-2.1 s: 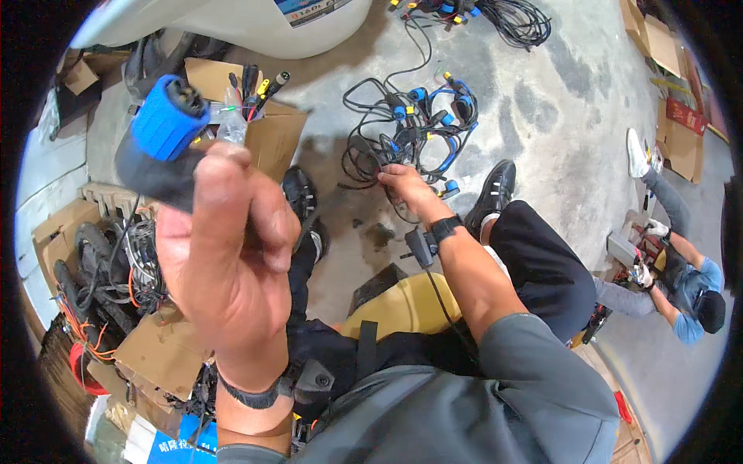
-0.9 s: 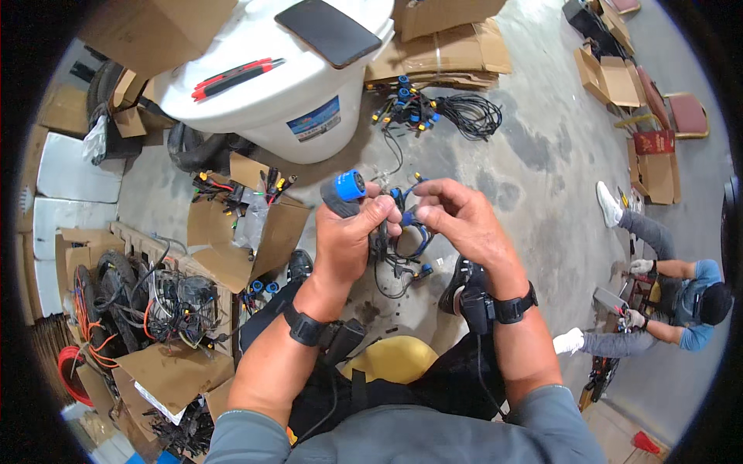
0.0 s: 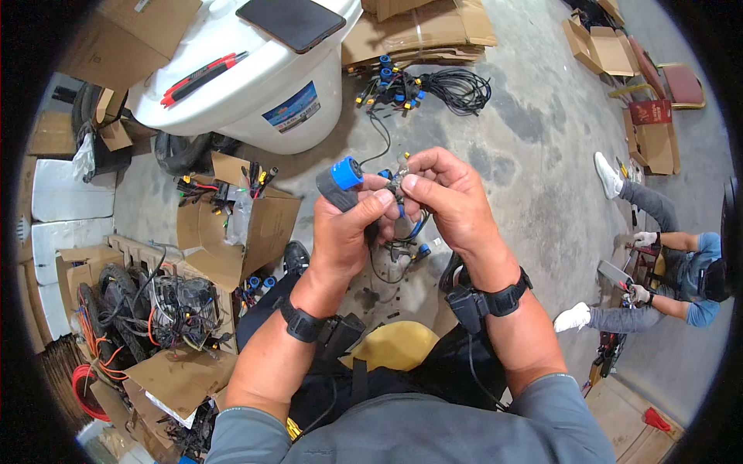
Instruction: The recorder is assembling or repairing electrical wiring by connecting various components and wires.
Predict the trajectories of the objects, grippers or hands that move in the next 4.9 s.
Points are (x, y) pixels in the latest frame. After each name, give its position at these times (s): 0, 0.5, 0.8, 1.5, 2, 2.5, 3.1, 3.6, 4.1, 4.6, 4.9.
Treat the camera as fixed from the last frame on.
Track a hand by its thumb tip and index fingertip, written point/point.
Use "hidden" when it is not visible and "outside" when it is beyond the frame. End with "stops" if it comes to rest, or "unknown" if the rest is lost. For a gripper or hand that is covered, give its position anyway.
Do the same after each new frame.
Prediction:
black cable with blue elbow connector: (339, 183) (323, 182) (338, 185) (355, 190) (335, 181) (350, 185) (334, 180) (333, 180) (328, 182) stops
black cable with blue elbow connector: (398, 209) (387, 216) (392, 214) (407, 223) (401, 218) (402, 218) (397, 219) (392, 219) (385, 224) stops
left hand: (385, 194)/(385, 185) (374, 187)/(372, 178) (384, 192)/(379, 185) (394, 207)/(390, 198) (379, 199)/(381, 197) (392, 205)/(391, 197) (380, 194)/(377, 198) (378, 192)/(379, 193) (371, 189)/(373, 184) stops
right hand: (410, 179)/(407, 169) (403, 185)/(401, 178) (410, 182)/(404, 159) (410, 172)/(406, 180) (412, 179)/(397, 168) (408, 179)/(407, 178) (400, 175)/(399, 181) (395, 191)/(386, 180) (392, 193)/(384, 193) (395, 185)/(388, 180) (392, 189)/(386, 185)

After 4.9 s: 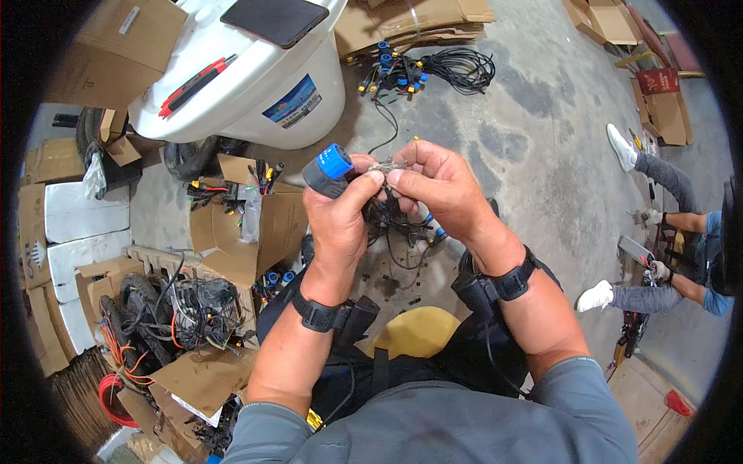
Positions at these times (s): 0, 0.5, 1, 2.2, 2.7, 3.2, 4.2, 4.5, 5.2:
black cable with blue elbow connector: (327, 171) (326, 162) (312, 165) (336, 161) (362, 166) (338, 167) (350, 167) (335, 166) (345, 165)
black cable with blue elbow connector: (387, 209) (375, 213) (374, 202) (394, 201) (400, 205) (400, 201) (401, 205) (405, 199) (401, 199)
left hand: (375, 172)/(375, 166) (369, 166)/(362, 162) (362, 167)/(366, 162) (384, 168)/(376, 165) (397, 184)/(390, 180) (385, 176)/(382, 176) stops
right hand: (394, 173)/(389, 170) (385, 187)/(389, 183) (401, 166)/(398, 163) (408, 162)/(403, 154) (409, 170)/(403, 165) (411, 168)/(406, 167) (409, 169)/(404, 168) (409, 165)/(403, 165) (414, 166)/(410, 158)

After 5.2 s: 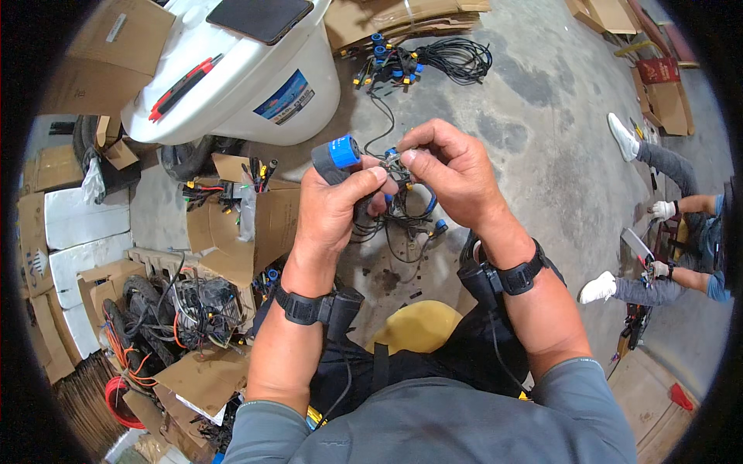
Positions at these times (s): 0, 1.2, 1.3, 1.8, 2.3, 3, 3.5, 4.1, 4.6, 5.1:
black cable with blue elbow connector: (336, 160) (364, 177) (372, 185) (343, 162) (367, 168) (346, 161) (343, 164) (344, 164) (345, 182) (317, 159)
black cable with blue elbow connector: (395, 193) (403, 199) (409, 198) (391, 196) (394, 197) (395, 201) (392, 200) (398, 204) (405, 196) (392, 205)
left hand: (378, 171)/(379, 168) (394, 193)/(389, 191) (397, 198)/(393, 190) (379, 173)/(377, 172) (381, 174)/(376, 168) (382, 181)/(380, 179) (387, 180)/(381, 176) (387, 177)/(382, 170) (386, 187)/(381, 180) (366, 173)/(367, 168)
right hand: (406, 159)/(402, 151) (404, 163)/(401, 160) (407, 158)/(403, 158) (405, 162)/(398, 140) (415, 166)/(404, 158) (408, 174)/(394, 166) (400, 170)/(398, 163) (400, 166)/(397, 167) (401, 176)/(393, 182) (392, 174)/(385, 170)

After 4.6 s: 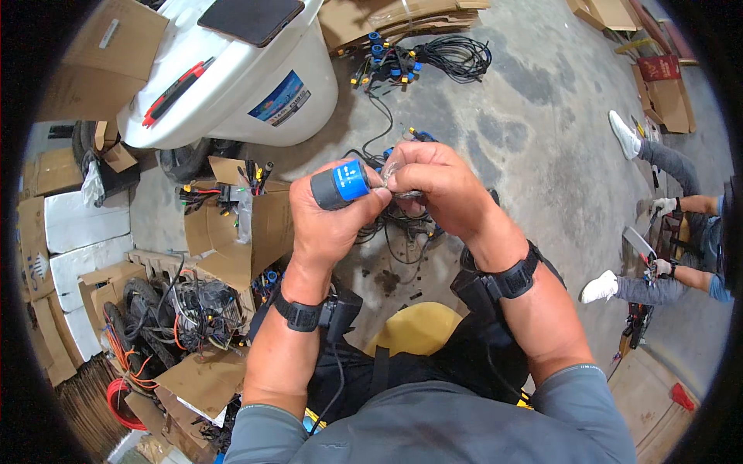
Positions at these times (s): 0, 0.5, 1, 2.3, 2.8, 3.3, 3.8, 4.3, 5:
black cable with blue elbow connector: (339, 186) (310, 163) (336, 176) (312, 169) (313, 163) (334, 172) (336, 170) (336, 167) (346, 169)
black cable with blue elbow connector: (401, 200) (387, 208) (388, 200) (387, 205) (383, 185) (384, 197) (389, 191) (380, 199) (390, 199)
left hand: (381, 190)/(376, 183) (360, 176)/(362, 171) (377, 182)/(371, 171) (365, 182)/(366, 171) (365, 171)/(357, 151) (375, 171)/(358, 144) (385, 181)/(392, 174) (381, 169)/(370, 162) (387, 170)/(372, 170)
right hand: (397, 179)/(388, 184) (387, 176)/(379, 172) (388, 167)/(385, 168) (388, 166)/(377, 171) (405, 142)/(405, 128) (388, 167)/(388, 161) (402, 155)/(395, 149) (386, 162)/(389, 154) (396, 162)/(402, 165)

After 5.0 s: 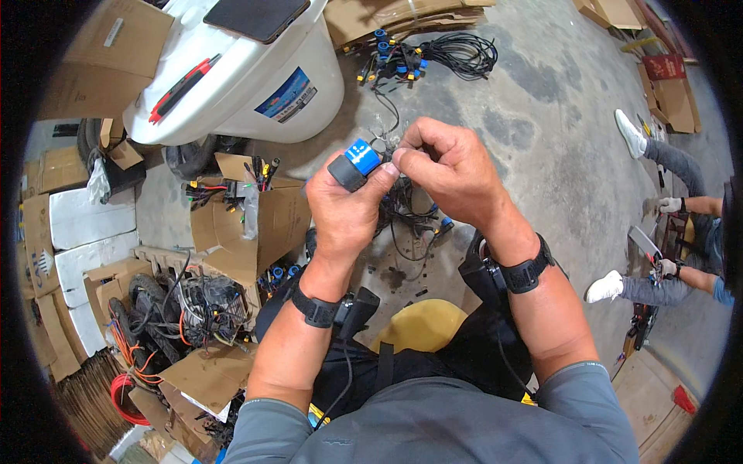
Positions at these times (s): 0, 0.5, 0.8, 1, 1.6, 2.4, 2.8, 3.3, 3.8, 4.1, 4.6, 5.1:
black cable with blue elbow connector: (353, 165) (344, 162) (349, 165) (339, 161) (333, 160) (335, 166) (333, 161) (344, 166) (340, 163) (330, 162) (328, 159) (324, 162)
black cable with blue elbow connector: (397, 195) (396, 195) (394, 196) (390, 191) (390, 190) (391, 192) (387, 190) (386, 203) stops
left hand: (394, 165)/(378, 165) (389, 167)/(380, 163) (386, 163)/(380, 165) (382, 163)/(372, 163) (380, 160)/(371, 158) (375, 168)/(374, 174) (374, 163)/(373, 161) (380, 169)/(379, 165) (378, 175)/(377, 176) (375, 175)/(370, 170) (376, 167)/(374, 165) (379, 170)/(373, 160)
right hand: (403, 157)/(408, 161) (404, 162)/(413, 167) (399, 167)/(410, 175) (395, 161)/(401, 170) (401, 155)/(392, 149) (396, 161)/(393, 168) (396, 159)/(393, 161) (394, 167)/(391, 169) (396, 174)/(396, 174) (398, 169)/(396, 169) (401, 168)/(397, 169) (397, 167)/(392, 162)

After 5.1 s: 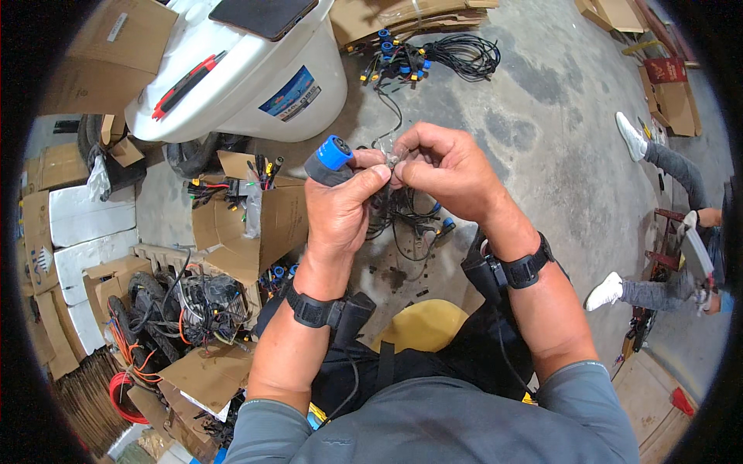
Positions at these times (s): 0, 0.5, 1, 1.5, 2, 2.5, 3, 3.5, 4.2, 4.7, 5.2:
black cable with blue elbow connector: (329, 161) (351, 161) (342, 164) (323, 163) (328, 160) (328, 165) (335, 164) (340, 165) (341, 162) (344, 166) (319, 147)
black cable with blue elbow connector: (389, 200) (393, 204) (395, 197) (391, 190) (394, 190) (391, 193) (394, 193) (393, 194) (390, 199) (392, 198) (367, 202)
left hand: (384, 170)/(378, 160) (396, 166)/(395, 160) (387, 166)/(382, 162) (375, 159)/(374, 154) (378, 160)/(373, 156) (378, 160)/(375, 159) (382, 162)/(383, 161) (382, 164)/(378, 163) (384, 163)/(379, 161) (384, 169)/(376, 164) (366, 152)/(363, 152)
right hand: (402, 168)/(397, 162) (408, 159)/(403, 155) (404, 157)/(401, 155) (408, 153)/(405, 156) (404, 158)/(399, 153) (399, 162)/(398, 160) (409, 154)/(405, 155) (401, 165)/(398, 158) (404, 168)/(401, 163) (415, 180)/(405, 175) (416, 142)/(414, 137)

